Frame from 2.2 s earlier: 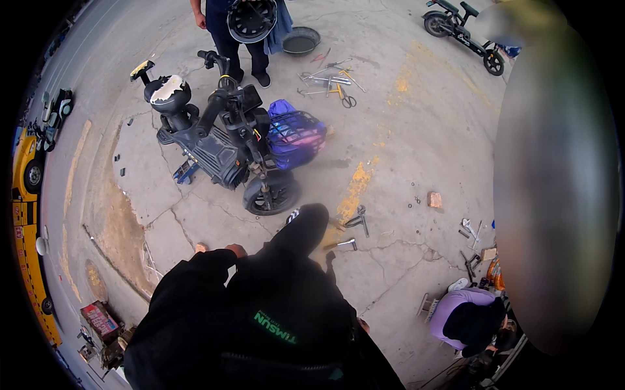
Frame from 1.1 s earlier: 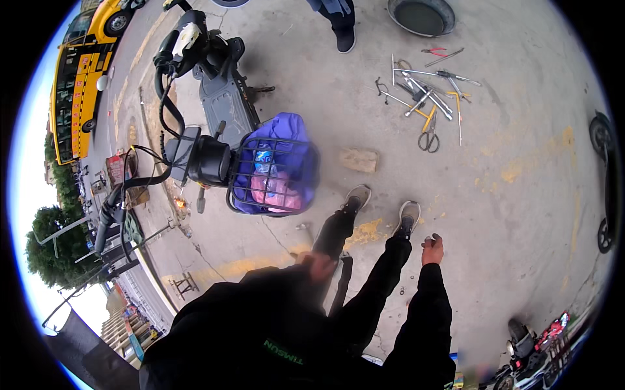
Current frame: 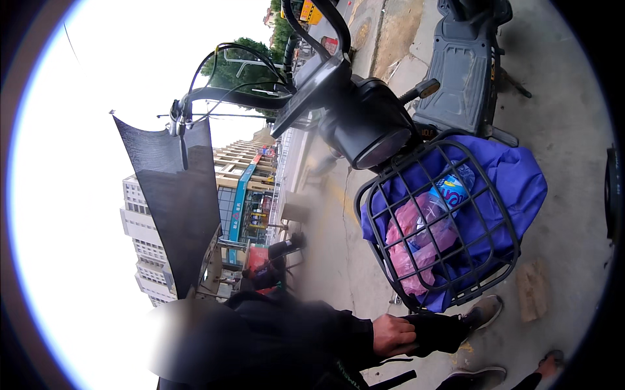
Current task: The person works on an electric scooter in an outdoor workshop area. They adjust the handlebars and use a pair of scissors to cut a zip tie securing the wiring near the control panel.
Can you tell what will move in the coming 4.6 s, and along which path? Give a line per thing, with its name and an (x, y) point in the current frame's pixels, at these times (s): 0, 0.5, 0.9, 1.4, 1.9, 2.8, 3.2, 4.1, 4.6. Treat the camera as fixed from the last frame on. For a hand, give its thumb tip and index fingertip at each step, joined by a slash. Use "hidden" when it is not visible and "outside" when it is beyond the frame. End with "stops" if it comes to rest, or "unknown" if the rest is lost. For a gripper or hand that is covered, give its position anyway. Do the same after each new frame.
large metal scissors: (533, 380) outside outside (214, 214) (211, 203) outside outside outside outside
black electric scooter with front basket: (391, 122) (391, 122) (391, 122) (379, 110) (357, 106) (339, 107) (319, 108) (371, 103) (346, 87)
thin black scooter wiring: hidden (223, 79) (223, 79) (240, 138) (227, 138) hidden hidden hidden hidden
left hand: (412, 346)/(404, 342) (396, 384)/(392, 373) (257, 120)/(282, 116) (274, 164)/(285, 164) (262, 162)/(275, 161) (257, 193)/(280, 202) (245, 187)/(265, 203) (299, 141)/(313, 154) (312, 134)/(315, 94)

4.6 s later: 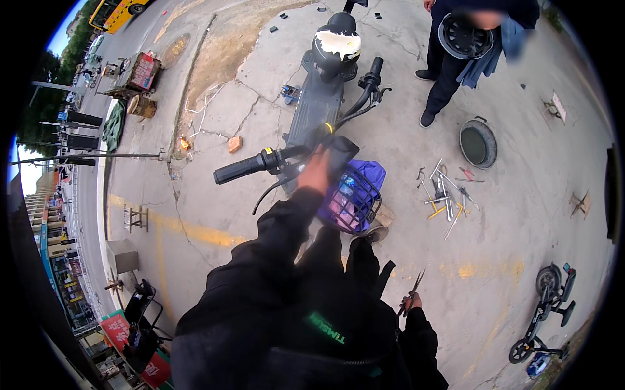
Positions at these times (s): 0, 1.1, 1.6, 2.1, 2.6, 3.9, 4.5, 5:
large metal scissors: (411, 294) (343, 202) (338, 181) (338, 178) (339, 177) (335, 186) (339, 185) (382, 210)
left hand: (324, 172)/(327, 153) (338, 159)/(339, 157) (336, 161)/(338, 157) (336, 162)/(338, 158) (334, 161)/(335, 158) (334, 158)/(335, 161) (335, 160)/(335, 163) (333, 165)/(333, 167)
right hand: (405, 293)/(407, 293) (342, 206)/(350, 201) (338, 192)/(346, 183) (337, 189)/(343, 186) (340, 187)/(346, 185) (325, 191)/(331, 183) (334, 190)/(341, 182) (371, 204)/(379, 203)

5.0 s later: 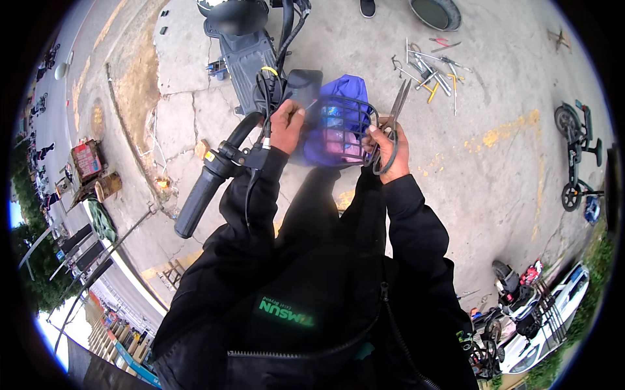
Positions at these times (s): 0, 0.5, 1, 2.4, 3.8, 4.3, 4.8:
large metal scissors: (391, 127) (334, 102) (337, 107) (337, 102) (324, 132) stops
right hand: (374, 128)/(381, 121) (315, 108)/(323, 97) (316, 110)/(326, 99) (316, 110)/(324, 96) (326, 149)/(335, 136) stops

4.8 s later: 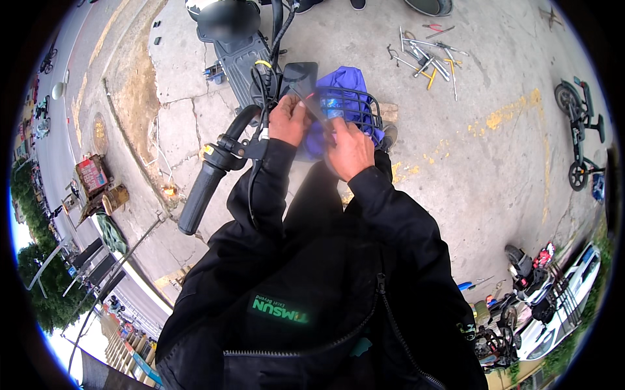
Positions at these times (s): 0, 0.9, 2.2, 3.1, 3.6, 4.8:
large metal scissors: (323, 121) (322, 121) (329, 124) (324, 123) (325, 129) (347, 135)
right hand: (329, 137)/(333, 126) (328, 137)/(332, 124) (326, 134)/(328, 124) (325, 138)/(329, 125) (316, 142)/(318, 134) (334, 140)/(335, 131)

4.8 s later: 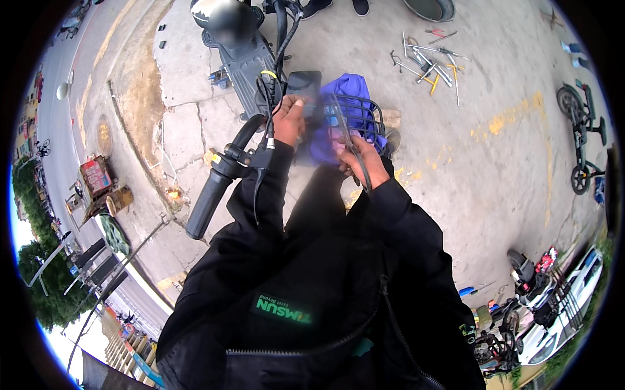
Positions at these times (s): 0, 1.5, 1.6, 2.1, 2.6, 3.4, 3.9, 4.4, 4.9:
large metal scissors: (350, 143) (334, 125) (329, 123) (327, 121) (328, 122) (328, 126) (334, 135) (349, 138) (355, 119)
left hand: (301, 101)/(305, 102) (307, 103)/(309, 102) (306, 104)/(309, 104) (306, 105)/(309, 107) (307, 105)/(309, 106) (308, 108)/(310, 111) (307, 107)/(311, 108) (305, 108)/(311, 104) (297, 124)/(298, 102)
right hand: (337, 149)/(338, 139) (338, 142)/(346, 127) (333, 139)/(341, 125) (332, 136)/(337, 126) (334, 137)/(338, 127) (327, 143)/(333, 135) (323, 143)/(325, 141) (336, 141)/(338, 135) (337, 127)/(343, 113)

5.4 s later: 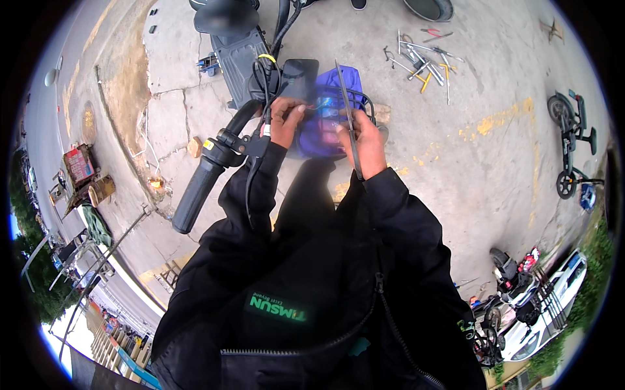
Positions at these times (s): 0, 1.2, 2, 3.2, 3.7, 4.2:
large metal scissors: (350, 119) (327, 128) (324, 126) (330, 137) (326, 130) (333, 136)
right hand: (340, 129)/(343, 114) (331, 140)/(335, 131) (332, 142)/(338, 130) (323, 146)/(326, 136) (326, 138)/(331, 128) (323, 144)/(324, 137)

